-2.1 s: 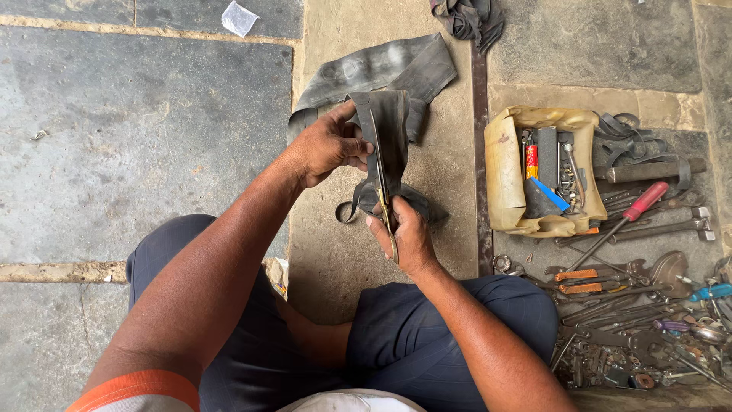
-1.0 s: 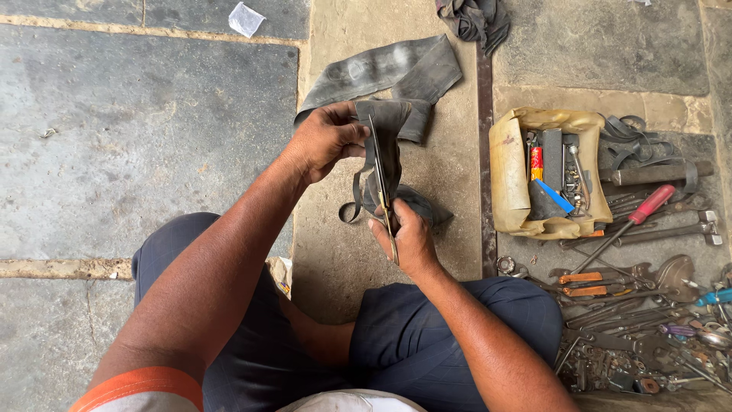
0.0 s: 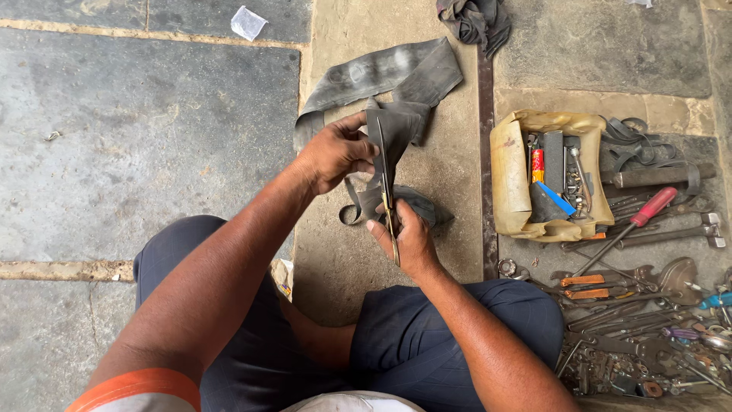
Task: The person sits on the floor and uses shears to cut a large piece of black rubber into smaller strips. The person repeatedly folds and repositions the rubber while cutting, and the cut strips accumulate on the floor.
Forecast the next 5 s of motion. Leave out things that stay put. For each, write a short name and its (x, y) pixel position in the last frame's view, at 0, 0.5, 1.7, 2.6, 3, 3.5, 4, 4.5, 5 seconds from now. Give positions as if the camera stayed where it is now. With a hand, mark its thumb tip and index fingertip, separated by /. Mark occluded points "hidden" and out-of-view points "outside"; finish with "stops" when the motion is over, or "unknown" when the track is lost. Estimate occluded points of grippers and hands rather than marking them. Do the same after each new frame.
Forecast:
long black rubber piece: (395, 126) (387, 123) (387, 119) (385, 117) (391, 120) (384, 115) (385, 113) (385, 115) (392, 114)
left hand: (374, 151)/(380, 118) (370, 142)/(376, 115) (371, 143)/(374, 109) (371, 151)/(376, 109) (372, 147)/(374, 116) (370, 134)/(371, 111) (372, 142)/(375, 109) (363, 135)/(365, 105) (377, 151)/(380, 107)

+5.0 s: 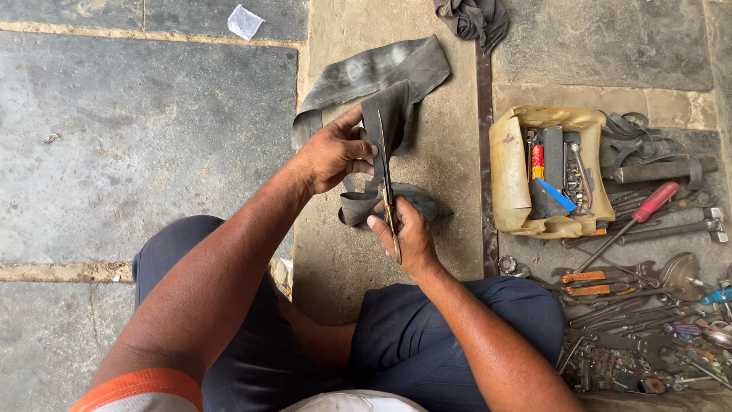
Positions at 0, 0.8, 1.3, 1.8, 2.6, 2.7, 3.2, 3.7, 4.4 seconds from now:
left hand: (374, 150)/(377, 106) (374, 149)/(377, 111) (361, 128)/(362, 113) (371, 148)/(377, 110) (373, 146)/(378, 113) (369, 144)/(374, 111) (371, 152)/(377, 117) (365, 141)/(373, 110) (363, 145)/(369, 105)

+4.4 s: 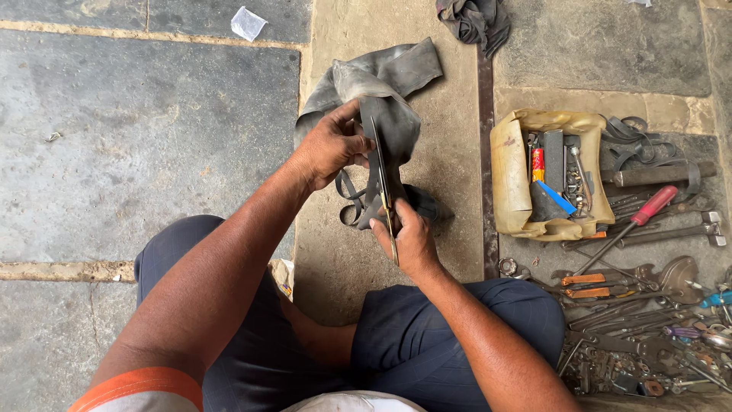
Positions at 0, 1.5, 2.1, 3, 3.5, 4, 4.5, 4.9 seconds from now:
brass-handled metal shears: (385, 203) (386, 203) (366, 210) (455, 175) (454, 168) (459, 173) (469, 180) (470, 177)
long black rubber piece: (391, 124) (385, 127) (355, 107) (399, 71) (399, 181) (416, 191) (413, 157) (411, 150)
left hand: (369, 147)/(375, 108) (374, 145)/(372, 108) (321, 113)/(322, 65) outside (400, 180)/(406, 140) (407, 200)/(422, 163) (378, 131)/(371, 157) (399, 107)/(391, 113)
right hand: (373, 223)/(384, 216) (369, 223)/(382, 215) (360, 238)/(372, 221) (440, 203)/(438, 196) (435, 175)/(431, 177) (440, 185)/(433, 177) (461, 215)/(443, 192) (463, 219)/(445, 196)

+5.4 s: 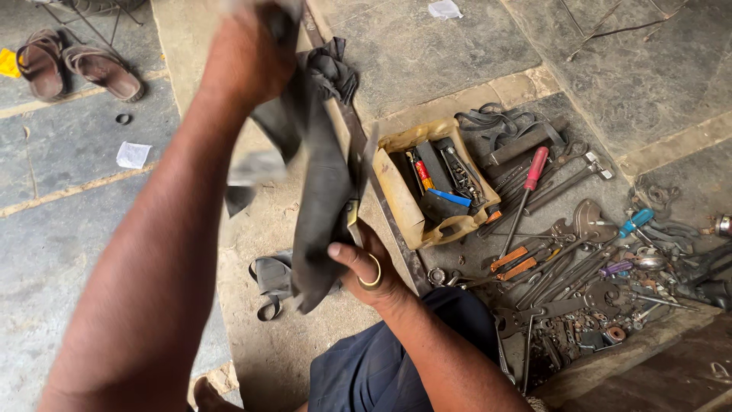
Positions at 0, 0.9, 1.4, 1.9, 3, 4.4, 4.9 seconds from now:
brass-handled metal shears: (353, 212) (334, 211) (332, 215) (351, 200) (341, 208) (263, 267) (274, 263)
long black rubber piece: (320, 172) (306, 232) (308, 210) (330, 176) (314, 231) (224, 203) (257, 213)
left hand: (296, 37)/(283, 15) (281, 190)/(267, 205) (304, 121)/(330, 141) (317, 98)/(325, 98) (315, 266)/(317, 271) (208, 213)/(202, 183) (246, 236)/(243, 199)
right hand: (333, 253)/(326, 214) (320, 250)/(308, 221) (322, 252)/(308, 217) (331, 236)/(325, 200) (322, 234)/(328, 202) (259, 303)/(267, 293) (257, 291)/(266, 273)

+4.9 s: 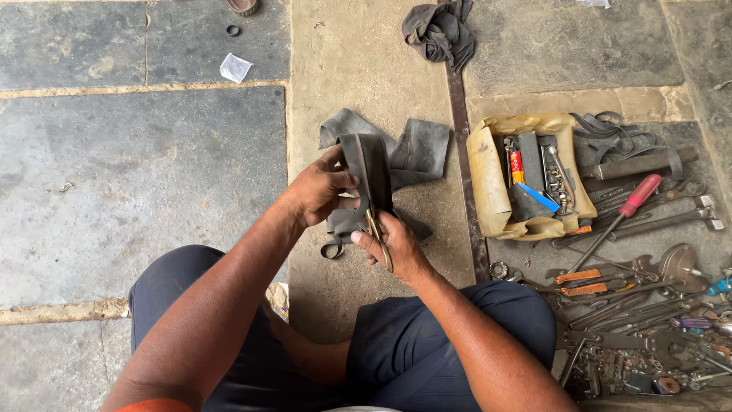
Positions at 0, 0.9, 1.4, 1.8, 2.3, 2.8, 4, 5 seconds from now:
long black rubber piece: (369, 164) (360, 161) (357, 156) (355, 156) (359, 154) (356, 150) (363, 149) (354, 144)
left hand: (357, 181)/(357, 146) (342, 159)/(347, 145) (340, 153)/(345, 140) (339, 152)/(342, 138) (341, 159)/(345, 134) (341, 163)/(341, 132) (348, 167)/(351, 138) (346, 167)/(344, 135)
right hand: (353, 235)/(359, 221) (351, 237)/(357, 223) (352, 236)/(359, 227) (353, 239)/(360, 234) stops

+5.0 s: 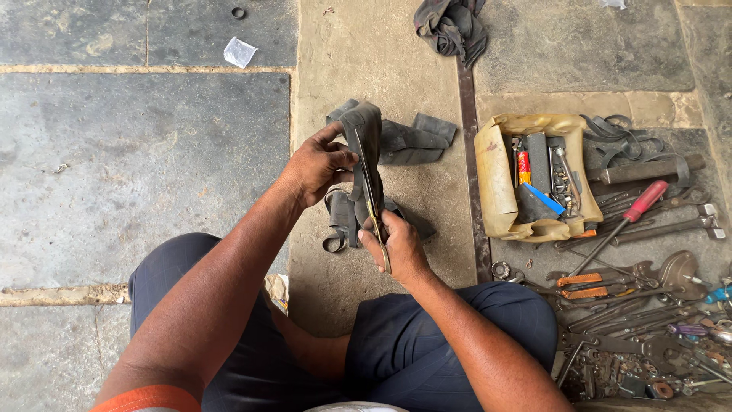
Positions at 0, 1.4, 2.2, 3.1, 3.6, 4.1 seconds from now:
left hand: (354, 158)/(354, 126) (353, 148)/(357, 149) (358, 160)/(350, 125) stops

